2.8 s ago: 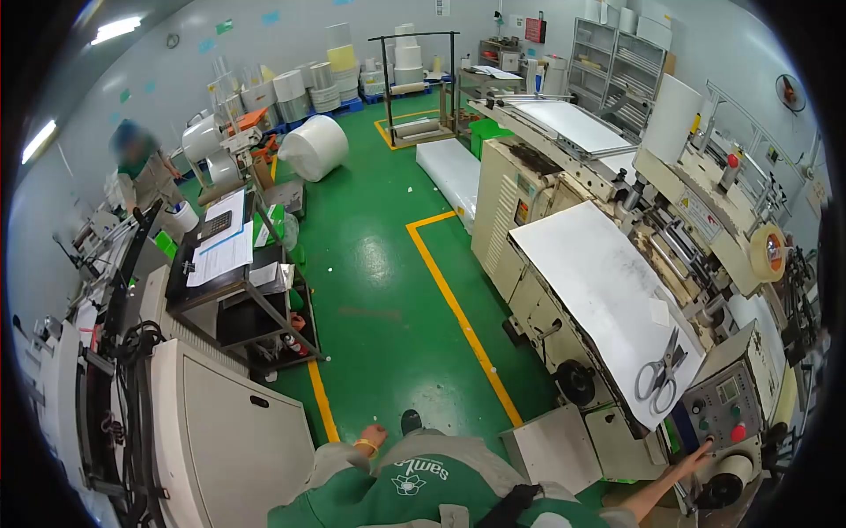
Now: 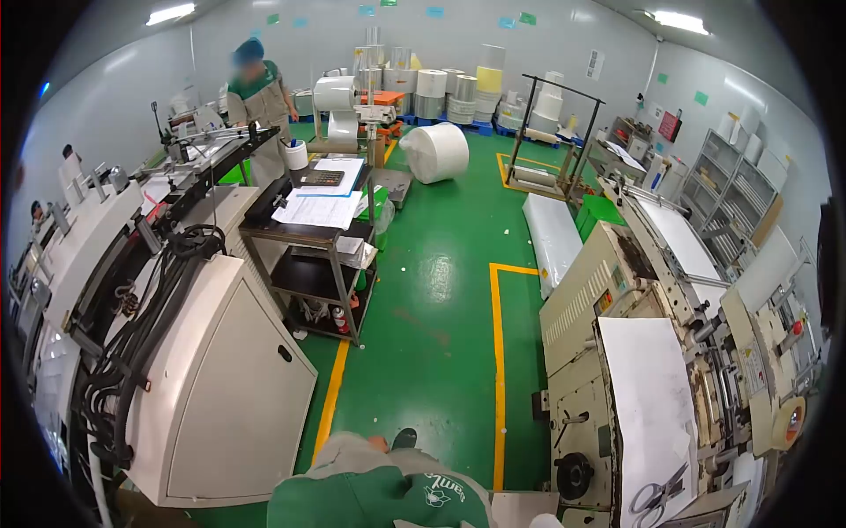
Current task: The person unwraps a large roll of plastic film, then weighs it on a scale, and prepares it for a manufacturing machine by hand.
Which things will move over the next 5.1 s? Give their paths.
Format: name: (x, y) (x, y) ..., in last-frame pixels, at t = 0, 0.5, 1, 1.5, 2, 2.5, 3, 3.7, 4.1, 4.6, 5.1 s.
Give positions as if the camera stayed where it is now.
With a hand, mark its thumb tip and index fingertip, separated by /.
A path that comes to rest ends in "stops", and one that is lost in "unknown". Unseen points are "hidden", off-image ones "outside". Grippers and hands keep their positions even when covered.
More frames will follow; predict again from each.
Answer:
grey-handled scissors: (658, 498) (658, 498) (658, 498) (658, 498) (658, 498) (658, 498) (658, 498) (679, 491) (704, 417) (763, 322) (723, 349)

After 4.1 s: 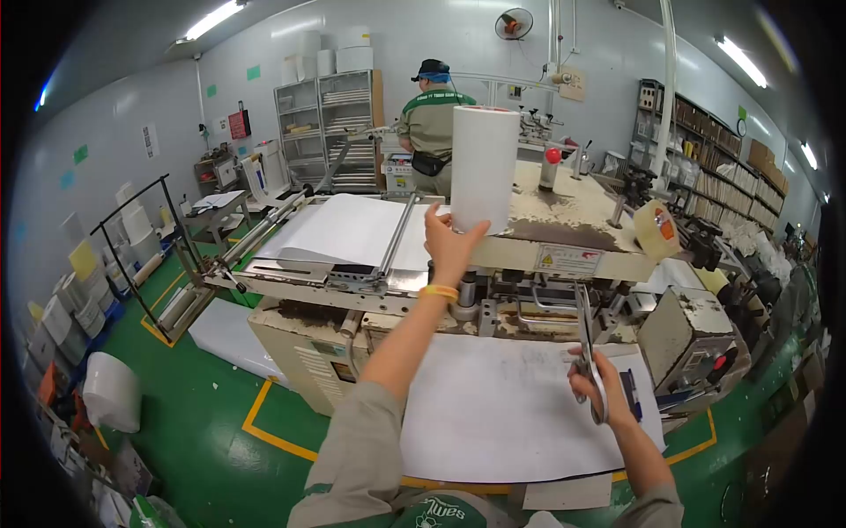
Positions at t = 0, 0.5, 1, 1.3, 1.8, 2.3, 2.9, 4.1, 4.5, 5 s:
grey-handled scissors: (590, 359) (540, 218) (529, 301) (494, 306) (466, 274) (466, 259) (491, 215) (534, 388) stops
wide white tape roll: (484, 170) (484, 162) (479, 172) (478, 174) (466, 173) stops
small cut piece of tape: hidden hidden hidden hidden hidden hidden (431, 205) (265, 237) (309, 218) (298, 226)
left hand: (485, 225)/(436, 201) (488, 215)/(438, 181) (458, 213)/(446, 203) (456, 208)/(451, 205) (448, 220)/(440, 216) (452, 224)/(440, 217) (421, 213)/(419, 207) (241, 240)/(251, 235) (296, 246)/(301, 235) (296, 249)/(299, 238)
right hand: (571, 378)/(573, 354) (510, 203)/(513, 198) (505, 283)/(497, 277) (491, 303)/(474, 301) (479, 267)/(448, 267) (476, 252)/(453, 265) (488, 221)/(496, 231) (268, 237)/(272, 239) (310, 212)/(312, 215) (295, 224)/(300, 230)

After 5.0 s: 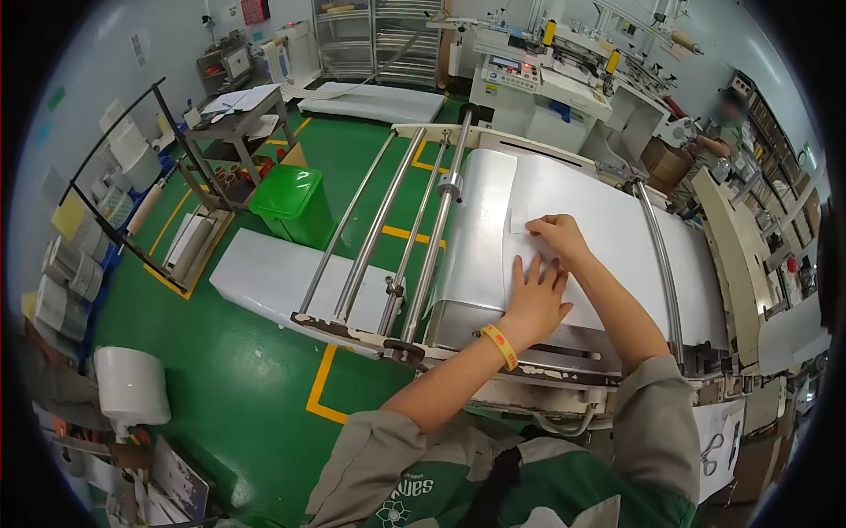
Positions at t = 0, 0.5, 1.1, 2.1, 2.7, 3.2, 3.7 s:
left hand: (569, 304)/(562, 270) (566, 306)/(560, 271) (564, 307)/(560, 274) (566, 306)/(562, 272) (566, 306)/(562, 272) (569, 320)/(565, 287) (274, 476)/(275, 449)
right hand: (532, 225)/(532, 233) (526, 232)/(532, 235) (528, 250)/(513, 234) (533, 234)/(528, 230) (523, 209)/(522, 205) (597, 230)/(592, 195) (436, 388)/(457, 356)

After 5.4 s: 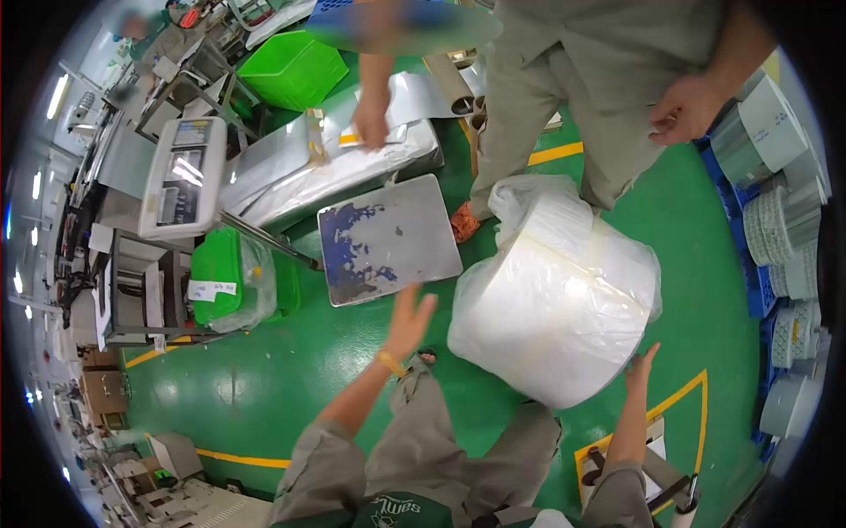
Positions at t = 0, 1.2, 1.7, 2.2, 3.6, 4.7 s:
large wrapped roll of plastic film: (555, 301) (527, 305) (492, 285) (480, 289) (419, 250) (401, 237)
left hand: (419, 293)/(408, 281) (404, 312)/(412, 314) (366, 293)/(379, 298) (416, 367)/(421, 360) (320, 308)/(327, 317) (229, 275)/(233, 272)
right hand: (655, 341)/(643, 345) (582, 325)/(571, 332) (534, 290)/(535, 301) (521, 322)/(524, 324) (504, 168)/(522, 184) (485, 169)/(485, 186)

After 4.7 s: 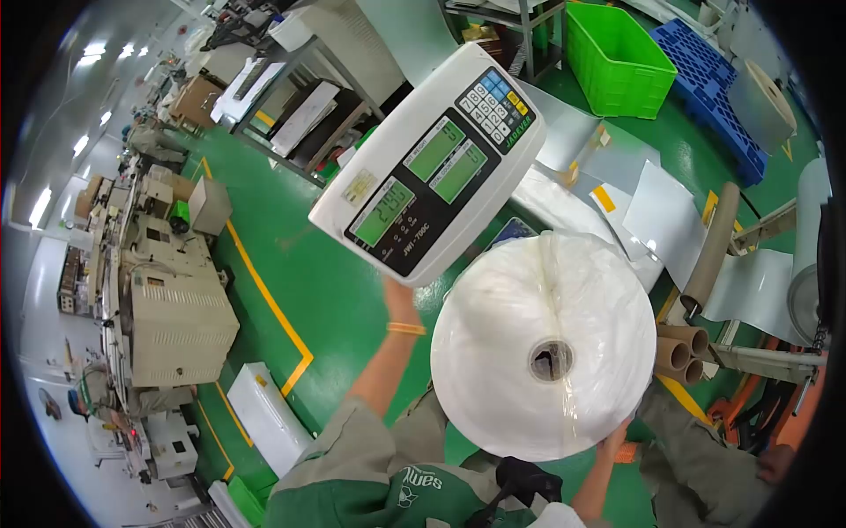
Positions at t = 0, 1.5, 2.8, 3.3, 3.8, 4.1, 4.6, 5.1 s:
large wrapped roll of plastic film: (543, 346) (544, 341) (544, 346) (544, 347) (548, 385) (543, 433) (530, 409) (525, 461)
left hand: (392, 267)/(398, 257) (281, 465)/(284, 488) (412, 309)/(404, 293) (451, 333)/(448, 317) (495, 336)/(485, 310) (513, 365)/(491, 332) (552, 330)/(541, 320) (486, 455)/(498, 429)
right hand: (631, 416)/(618, 412) (578, 505)/(570, 507) (544, 359)/(572, 353) (560, 359)/(564, 354) (543, 438)/(537, 434) outside (537, 517)/(559, 516) (544, 498)/(558, 491)

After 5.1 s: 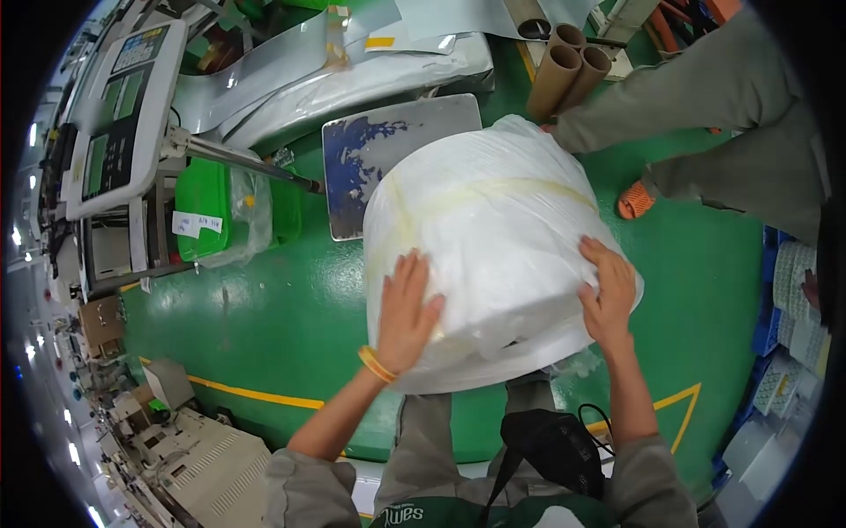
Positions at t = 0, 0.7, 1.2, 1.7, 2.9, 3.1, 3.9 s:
large wrapped roll of plastic film: (496, 257) (586, 398) (638, 424) (666, 445) (667, 503) stops
left hand: (442, 301)/(423, 258) (504, 387)/(490, 356) (597, 333)/(565, 303) (611, 349)/(600, 314) (463, 462)/(461, 448) (499, 514)/(511, 492) outside
right hand: (582, 277)/(589, 250) (621, 441)/(636, 439) (600, 462)/(612, 461) (664, 431)/(654, 436) (656, 439)/(657, 435) (559, 452)/(536, 449) outside

